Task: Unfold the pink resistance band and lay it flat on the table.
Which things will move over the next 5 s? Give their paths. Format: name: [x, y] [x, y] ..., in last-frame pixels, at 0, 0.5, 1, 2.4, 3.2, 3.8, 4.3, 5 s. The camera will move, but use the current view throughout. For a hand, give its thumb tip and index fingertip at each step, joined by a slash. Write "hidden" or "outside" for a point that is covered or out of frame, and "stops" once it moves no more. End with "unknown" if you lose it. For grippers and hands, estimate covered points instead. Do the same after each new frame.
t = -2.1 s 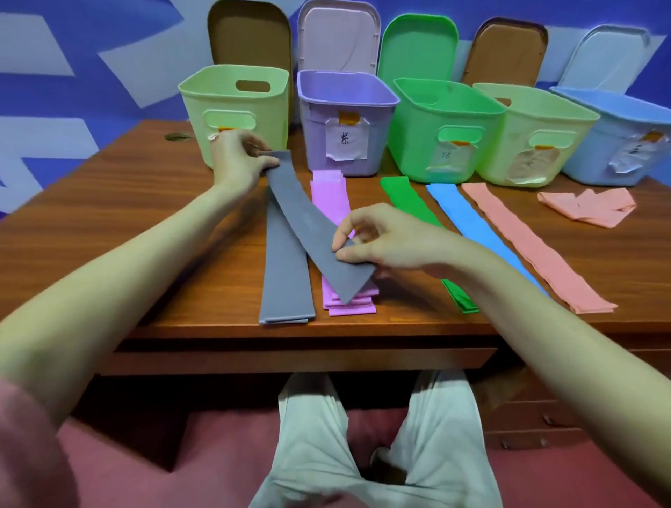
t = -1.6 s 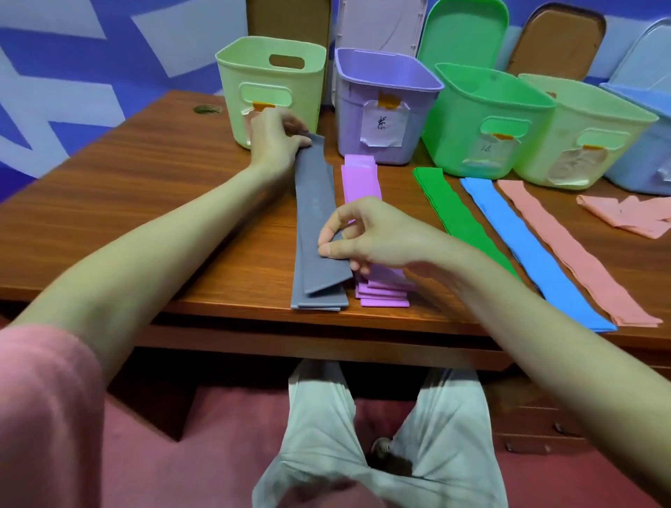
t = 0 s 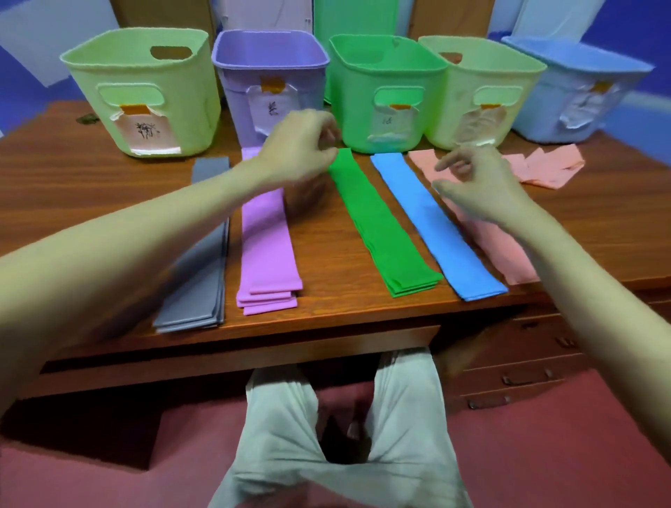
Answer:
pink resistance band: [545, 167] [539, 165] [556, 177] [532, 157] [518, 154] [539, 191] [551, 198] [536, 208]
left hand: [330, 147]/[335, 138] [485, 165]/[484, 155] [543, 162]/[533, 168] [467, 99]/[457, 104] [424, 118]/[425, 133] [461, 138]/[446, 166] [513, 190]/[509, 191] [486, 150]/[481, 155]
right hand: [432, 183]/[436, 171] [528, 188]/[534, 165] [571, 175]/[565, 174] [584, 176]/[572, 167] [584, 167]/[578, 166] [604, 160]/[600, 159] [602, 173]/[600, 173] [621, 178]/[617, 191]

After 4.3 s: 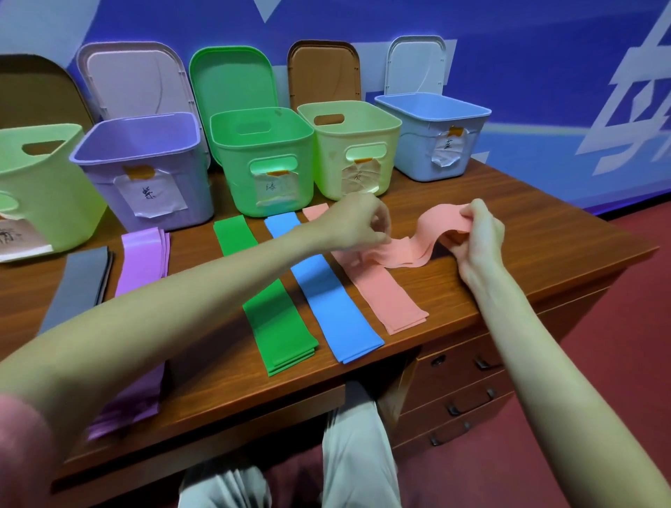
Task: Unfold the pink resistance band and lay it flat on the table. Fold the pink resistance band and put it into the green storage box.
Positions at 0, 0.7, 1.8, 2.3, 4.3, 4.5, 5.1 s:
pink resistance band: [419, 239] [410, 250] [359, 253] [362, 261] hidden hidden hidden
stack of pink resistance bands: [374, 281] [374, 281] [374, 281] [374, 281] [372, 266] [391, 284] [368, 263]
left hand: [386, 237]/[383, 238] [360, 202]/[355, 208] [312, 182]/[311, 188] [319, 188]/[318, 193] [409, 305]/[399, 302] [394, 289]/[389, 284] [360, 262]/[356, 259]
right hand: [458, 210]/[456, 210] [471, 213]/[468, 226] [405, 281]/[414, 284] [397, 295]/[407, 300] [428, 296]/[425, 299] [414, 283]/[416, 274] [380, 263]/[382, 258]

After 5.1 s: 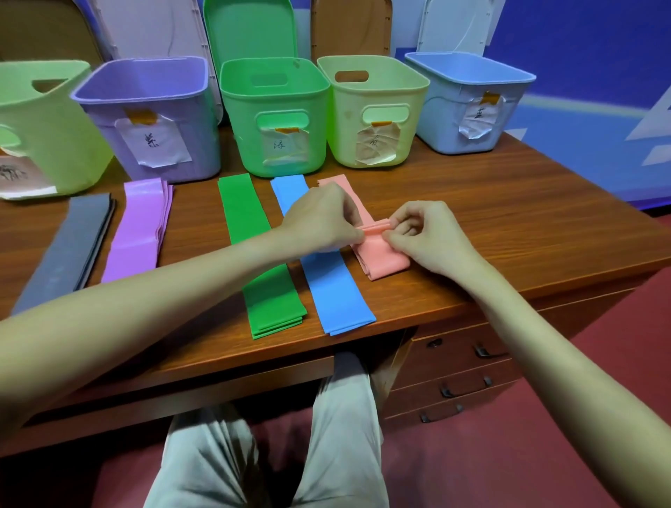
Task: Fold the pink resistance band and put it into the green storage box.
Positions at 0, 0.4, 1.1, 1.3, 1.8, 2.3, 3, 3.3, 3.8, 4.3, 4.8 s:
stack of pink resistance bands: [372, 236] [374, 243] [372, 220] [367, 212] [361, 213] [354, 212] [353, 211] [354, 209] [317, 175] [125, 98] [4, 45]
left hand: [363, 233]/[360, 230] [363, 234]/[363, 230] [364, 228]/[349, 225] [358, 212]/[350, 206] [353, 215]/[337, 209] [349, 195]/[332, 183] [349, 206]/[342, 191] [347, 207]/[343, 187] [304, 171]/[296, 147] [118, 87]/[108, 68] outside/[4, 32]
right hand: [385, 237]/[387, 231] [411, 272]/[385, 252] [386, 196]/[379, 198] [390, 169]/[377, 189] [357, 191]/[361, 198] [358, 189]/[374, 200] [350, 223]/[376, 227] [350, 222]/[373, 228] [327, 181]/[334, 166] [153, 121]/[156, 87] [27, 61]/[38, 31]

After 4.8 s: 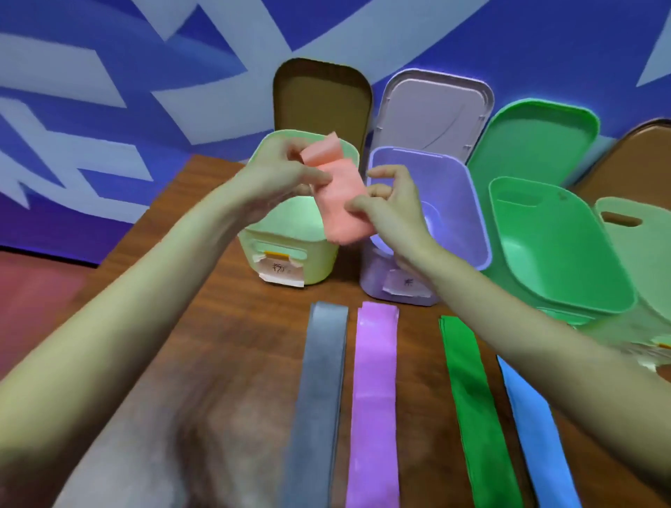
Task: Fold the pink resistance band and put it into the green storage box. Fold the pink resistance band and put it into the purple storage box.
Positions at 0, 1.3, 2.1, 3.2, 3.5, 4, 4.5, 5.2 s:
stack of pink resistance bands: [339, 191] [298, 228] stops
stack of purple-pink resistance bands: [375, 408] [375, 408] [375, 408] [380, 408] [378, 409] [375, 413] [376, 419] [378, 437]
left hand: [328, 182]/[335, 165] [291, 195]/[297, 195] [320, 274]/[320, 267] [369, 413]/[361, 386] [368, 414]/[360, 380] [358, 361]/[352, 346] [358, 384]/[356, 357] [365, 390]/[335, 377]
right hand: [350, 206]/[367, 176] [300, 224]/[312, 220] [445, 342]/[435, 325] [375, 325]/[385, 316] [384, 328]/[393, 317] [380, 324]/[386, 316] [379, 328]/[383, 310] [388, 361]/[390, 348]

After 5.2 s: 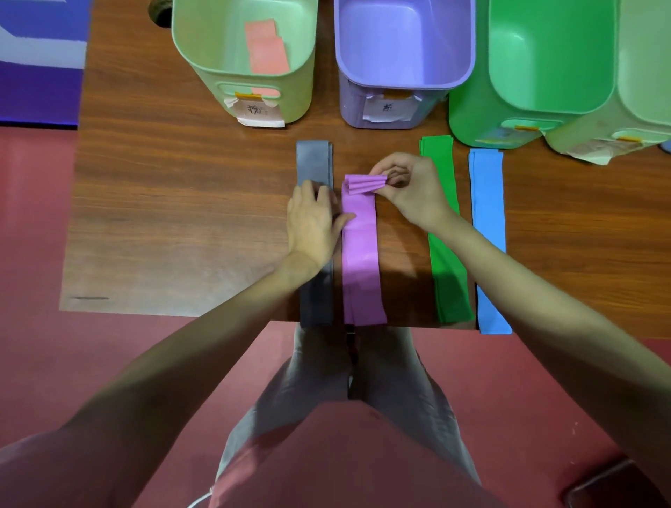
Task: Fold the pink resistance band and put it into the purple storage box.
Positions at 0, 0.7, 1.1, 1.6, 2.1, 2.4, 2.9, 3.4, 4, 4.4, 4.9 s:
stack of purple-pink resistance bands: [362, 243] [361, 254] [361, 256] [362, 259] [376, 223] [374, 232] [369, 243] [369, 246] [373, 254] [398, 156] [411, 7]
left hand: [352, 213]/[327, 206] [337, 240]/[333, 229] [346, 249]/[348, 247] [344, 256]/[346, 249] [361, 235]/[361, 207] [357, 240]/[360, 213] [333, 216]/[334, 209] [374, 221]/[368, 214] [367, 243]/[370, 223] [400, 156]/[396, 115] outside
right hand: [369, 188]/[370, 177] [376, 231]/[366, 226] [392, 234]/[367, 230] [370, 220]/[365, 207] [400, 192]/[394, 178] [393, 217]/[390, 206] [381, 260]/[378, 254] [370, 272]/[377, 272] [380, 266]/[406, 243] [406, 178]/[411, 156] [416, 23]/[414, 30]

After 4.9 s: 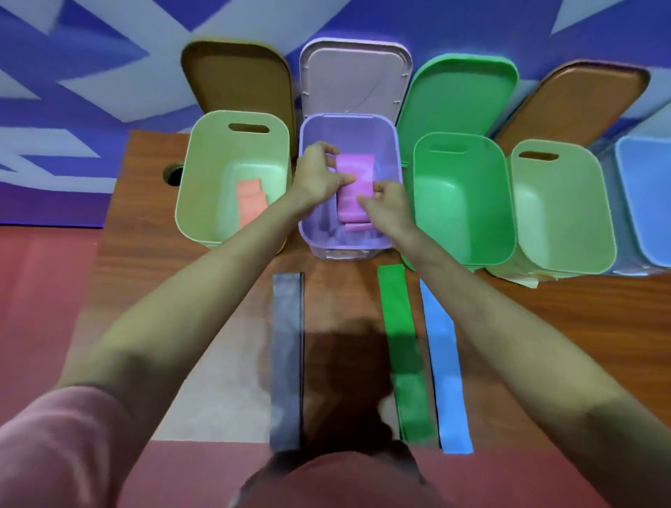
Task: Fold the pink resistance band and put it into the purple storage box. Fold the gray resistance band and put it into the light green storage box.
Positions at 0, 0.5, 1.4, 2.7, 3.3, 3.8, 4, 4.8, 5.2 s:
stack of gray resistance bands: [286, 359] [286, 359] [286, 359] [287, 335] [287, 353] [285, 381] [287, 383] stops
stack of purple-pink resistance bands: [354, 191] [348, 207] [343, 203] stops
left hand: [353, 179]/[336, 156] [334, 190]/[333, 181] [282, 214]/[286, 202] [308, 352]/[274, 333] [285, 344]/[273, 328] [263, 352]/[270, 343] [262, 348]/[271, 343] [281, 372]/[271, 365] [281, 372]/[272, 359]
right hand: [359, 200]/[358, 204] [355, 207]/[359, 205] [361, 219]/[363, 203] [299, 285]/[298, 270] [297, 297]/[295, 282] [306, 359]/[295, 356] [311, 366]/[299, 363] [296, 352]/[302, 314] [287, 358]/[291, 341]

